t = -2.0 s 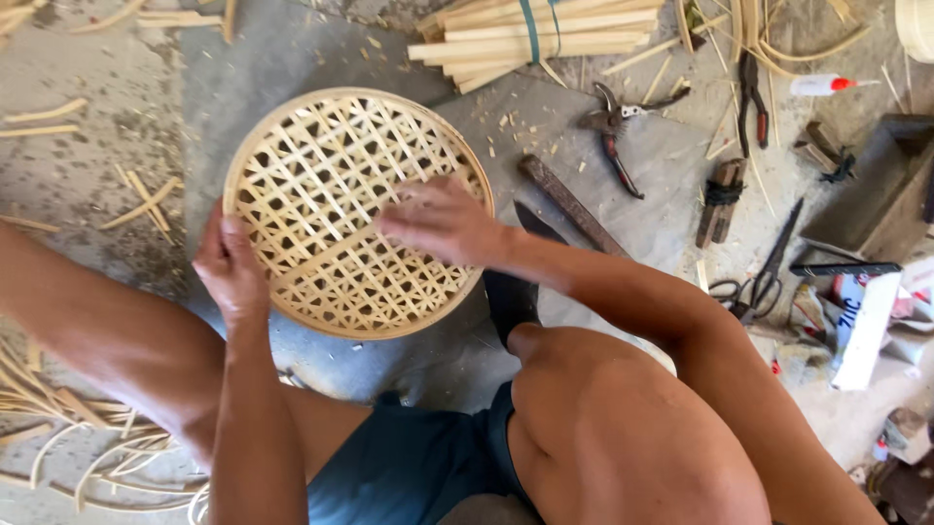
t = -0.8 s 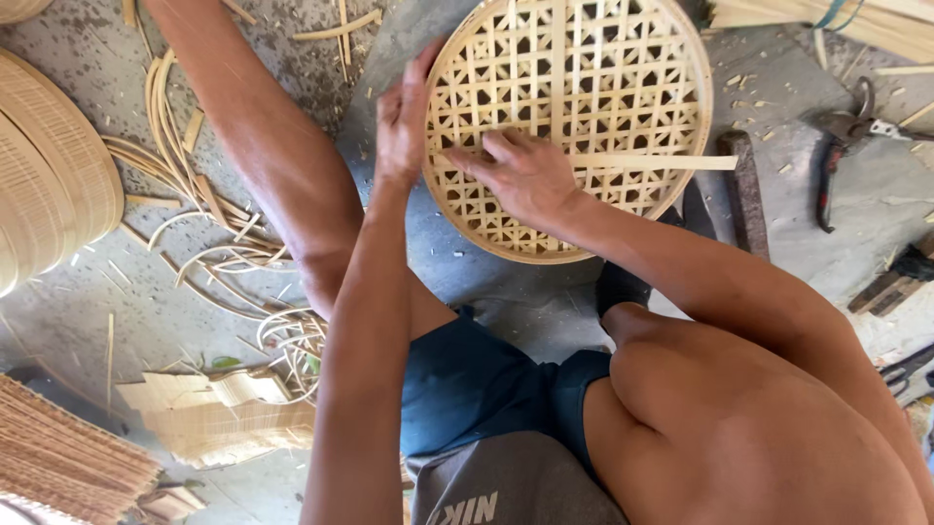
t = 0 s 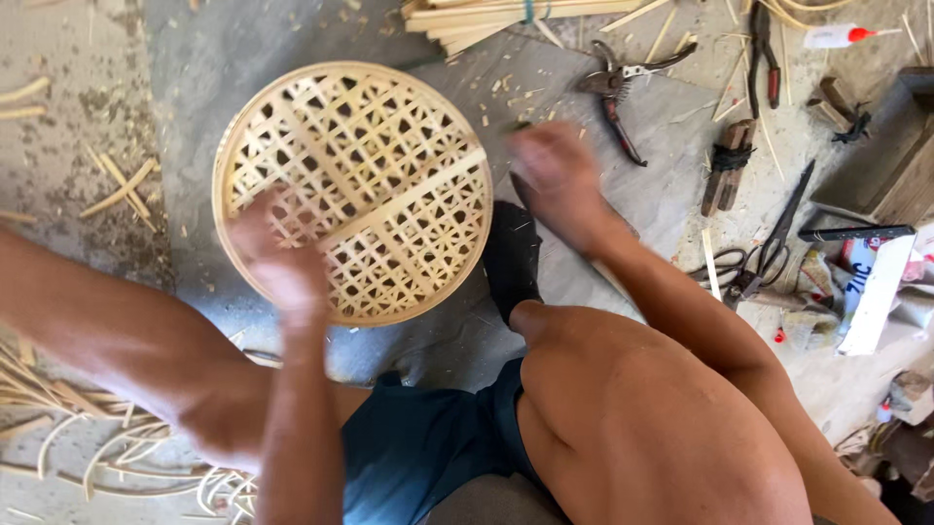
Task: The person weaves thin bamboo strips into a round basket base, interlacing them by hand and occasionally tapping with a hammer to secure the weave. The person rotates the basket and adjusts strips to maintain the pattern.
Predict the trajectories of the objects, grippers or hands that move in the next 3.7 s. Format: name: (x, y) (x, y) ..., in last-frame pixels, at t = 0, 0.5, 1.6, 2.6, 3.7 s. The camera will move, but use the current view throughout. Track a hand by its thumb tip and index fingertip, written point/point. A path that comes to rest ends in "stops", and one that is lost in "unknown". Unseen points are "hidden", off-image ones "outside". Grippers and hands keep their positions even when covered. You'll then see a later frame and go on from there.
round woven bamboo basket: (353, 193) (338, 191) (318, 159) (325, 148) (404, 140)
pruning shears with red and black handles: (616, 90) (597, 86) hidden hidden (652, 44)
flat bamboo strip: (391, 209) (357, 210) (351, 114) (276, 200) (439, 170)
left hand: (319, 202)/(297, 180) (453, 152)/(434, 141) (360, 66)/(368, 4) (221, 252)/(213, 243) (242, 153)/(245, 120)
right hand: (520, 166)/(516, 137) (598, 136)/(621, 78) (430, 137)/(432, 111) (284, 234)/(218, 234) (353, 217)/(310, 224)

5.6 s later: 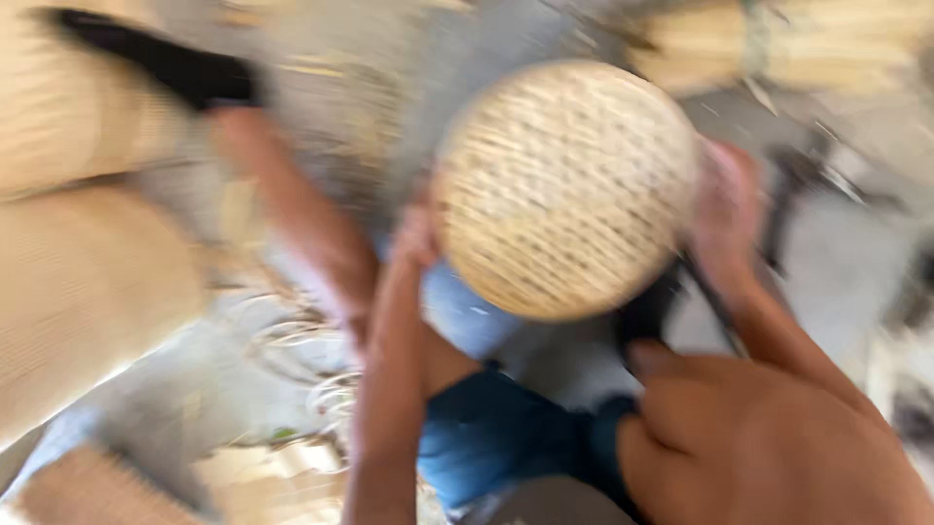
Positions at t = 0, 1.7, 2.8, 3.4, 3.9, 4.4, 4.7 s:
round woven bamboo basket: (566, 190) outside hidden hidden hidden hidden hidden
round woven bamboo basket: hidden hidden (494, 192) (495, 196) (502, 180) (533, 216) (530, 204)
pruning shears with red and black handles: (806, 172) (806, 172) (806, 172) (806, 172) (806, 172) (806, 172) (811, 196)
flat bamboo strip: hidden hidden hidden (564, 215) (522, 194) (558, 230) (538, 221)
left hand: (440, 180)/(442, 166) (354, 157)/(352, 141) (383, 191)/(369, 173) (355, 159)/(380, 144) (363, 162)/(386, 146) (517, 195)/(514, 175) (646, 188)/(633, 175)

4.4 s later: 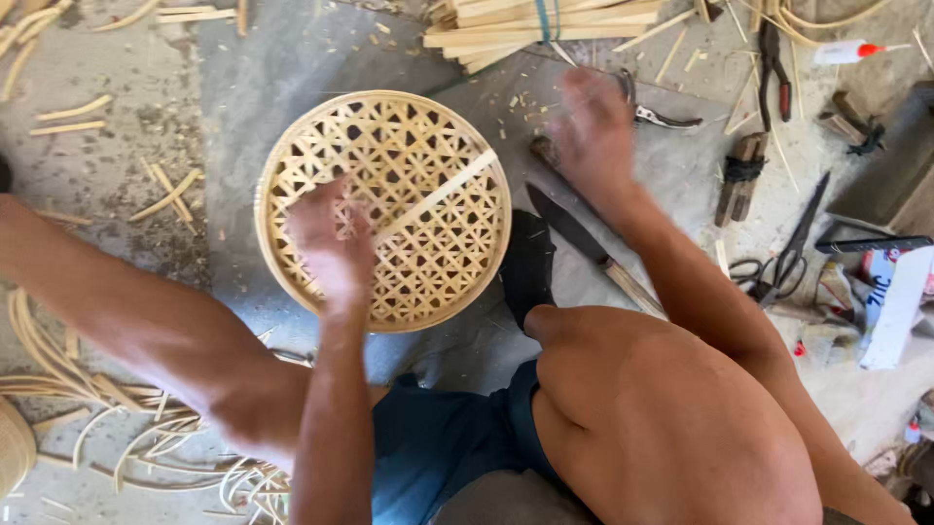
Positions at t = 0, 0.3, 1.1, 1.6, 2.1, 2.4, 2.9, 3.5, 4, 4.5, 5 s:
round woven bamboo basket: (382, 210) (377, 197) (380, 194) (370, 202) (367, 201) (368, 200) (373, 217) (346, 195) (341, 203) (328, 193) (331, 191)
pruning shears with red and black handles: (636, 111) (617, 101) (508, 169) (641, 67) stops
flat bamboo strip: (412, 214) (391, 211) (395, 213) (385, 219) (383, 220) (383, 216) (355, 183) stops
left hand: (357, 195)/(344, 177) (478, 143)/(461, 136) (482, 142)/(460, 141) (278, 272)/(265, 261) (277, 272)/(273, 258) (274, 267)/(272, 253) (254, 229)/(225, 219) (280, 291)/(269, 287) (183, 226)/(198, 194) (183, 215)/(202, 179) (174, 210)/(194, 175)
right hand: (553, 120)/(562, 84) (608, 150)/(641, 86) (510, 181)/(523, 178) (411, 225)/(391, 203) (391, 232)/(382, 215) (392, 229)/(383, 209) (448, 131)/(441, 120) (443, 33)/(459, 27) (339, 249)/(284, 267) (318, 268)/(283, 263) (309, 248)/(267, 256)

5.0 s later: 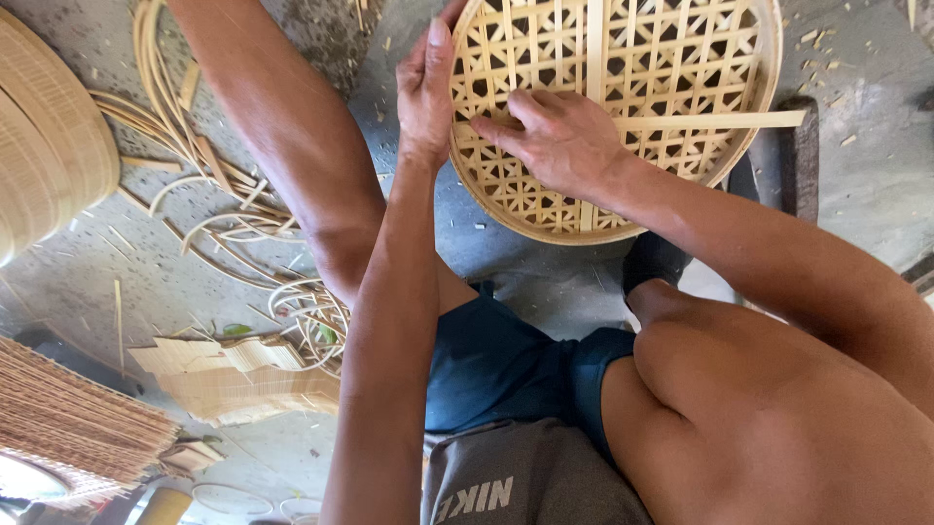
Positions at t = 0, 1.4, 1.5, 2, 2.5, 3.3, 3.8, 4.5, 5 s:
round woven bamboo basket: (610, 90) (683, 119) (683, 119) (673, 95) (665, 122) (683, 117) (660, 120) (606, 111) (651, 89)
pruning shears with red and black handles: outside outside outside outside (817, 185) (773, 182) outside outside outside
flat bamboo strip: (630, 124) (723, 145) (723, 145) (662, 133) (653, 147) (640, 152) (622, 151) (552, 169) (653, 137)
left hand: (436, 28)/outside (541, 95)/(539, 59) (650, 124)/(694, 89) (767, 121)/(767, 103) (762, 134)/(745, 120) (761, 129)/(760, 113) outside (462, 158)/(470, 146) (483, 30)/(503, 3)
right hand: (515, 138)/(472, 125) (877, 118)/(933, 77) (920, 155)/outside outside (816, 232)/(831, 197) (768, 203)/(770, 200) (909, 160)/outside (475, 208)/(442, 205) (550, 143)/(500, 130)

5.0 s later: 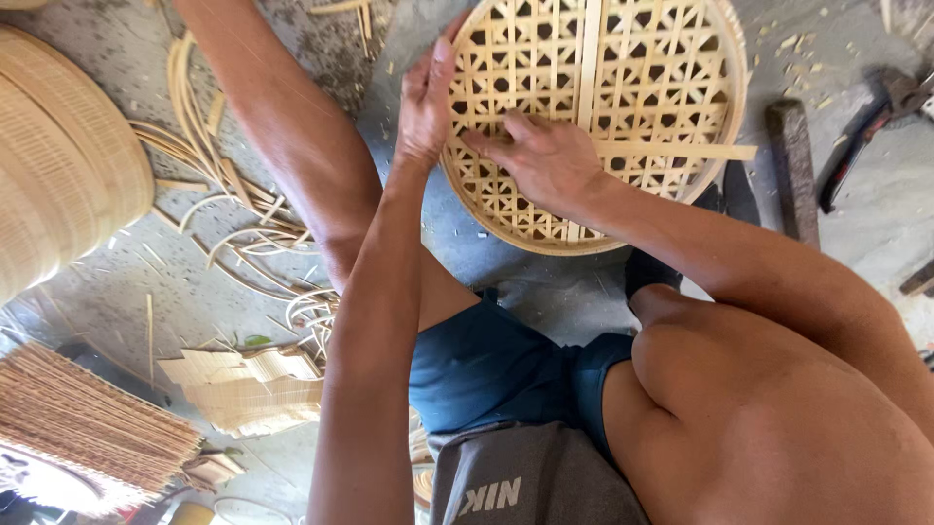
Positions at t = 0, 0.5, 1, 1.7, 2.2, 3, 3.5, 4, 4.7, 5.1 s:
round woven bamboo basket: (591, 105) (587, 123) (586, 122) (571, 108) (630, 89) outside hidden hidden hidden hidden
round woven bamboo basket: hidden hidden hidden hidden hidden hidden hidden (494, 163) (505, 146) (525, 117)
flat bamboo strip: (606, 149) (612, 161) (587, 157) (569, 147) hidden hidden hidden hidden hidden hidden
flat bamboo strip: hidden hidden hidden hidden hidden hidden hidden hidden outside (614, 147)
left hand: (436, 55)/(457, 30) (450, 86)/(462, 69) (460, 126)/(461, 117) (438, 118)/(432, 106) (434, 175)/(411, 129) outside (360, 173)/(341, 141) (339, 150)/(356, 152) (366, 135)/(356, 106) (341, 129)/(349, 109)
right hand: (508, 157)/(460, 146) (524, 164)/(507, 138) (603, 178)/(622, 159) (600, 184)/(596, 152) (778, 124)/(766, 92) (728, 113)/(739, 69) unknown

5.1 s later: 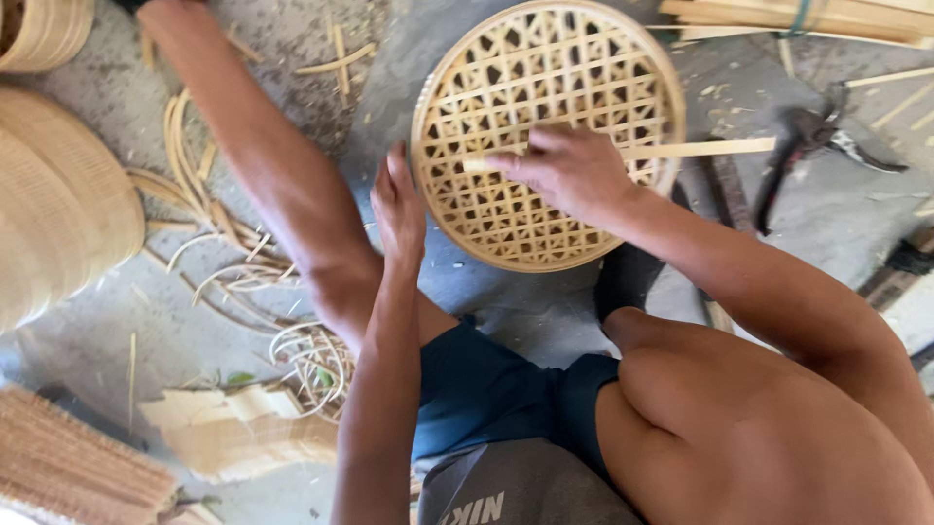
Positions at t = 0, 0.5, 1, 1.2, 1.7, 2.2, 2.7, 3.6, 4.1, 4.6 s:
round woven bamboo basket: (547, 136) (558, 132) (579, 170) (574, 155) (584, 154) (598, 152) (558, 154) (557, 145) (560, 132) (573, 126)
pruning shears with red and black handles: (811, 137) (811, 137) (811, 137) (856, 164) (757, 212) (719, 210) (854, 147) stops
flat bamboo strip: (625, 153) (573, 154) (601, 193) (577, 179) (584, 181) (583, 185) (529, 139) (542, 166) (579, 162) (600, 154)
left hand: (397, 150)/(399, 136) (410, 103)/(425, 94) (580, 158)/(565, 131) (689, 180)/(689, 149) (700, 171)/(686, 161) (705, 139)/(697, 135) (488, 70)/(494, 48) (449, 216)/(440, 203) (414, 96)/(419, 64) (437, 85)/(446, 82)
right hand: (524, 163)/(485, 150) (473, 181)/(440, 174) (764, 169)/(830, 124) (793, 216)/(886, 162) (761, 252)/(775, 223) (724, 223)/(727, 225) (782, 172)/(824, 144) (450, 215)/(424, 213) (481, 175)/(444, 167) (468, 169)/(452, 156)

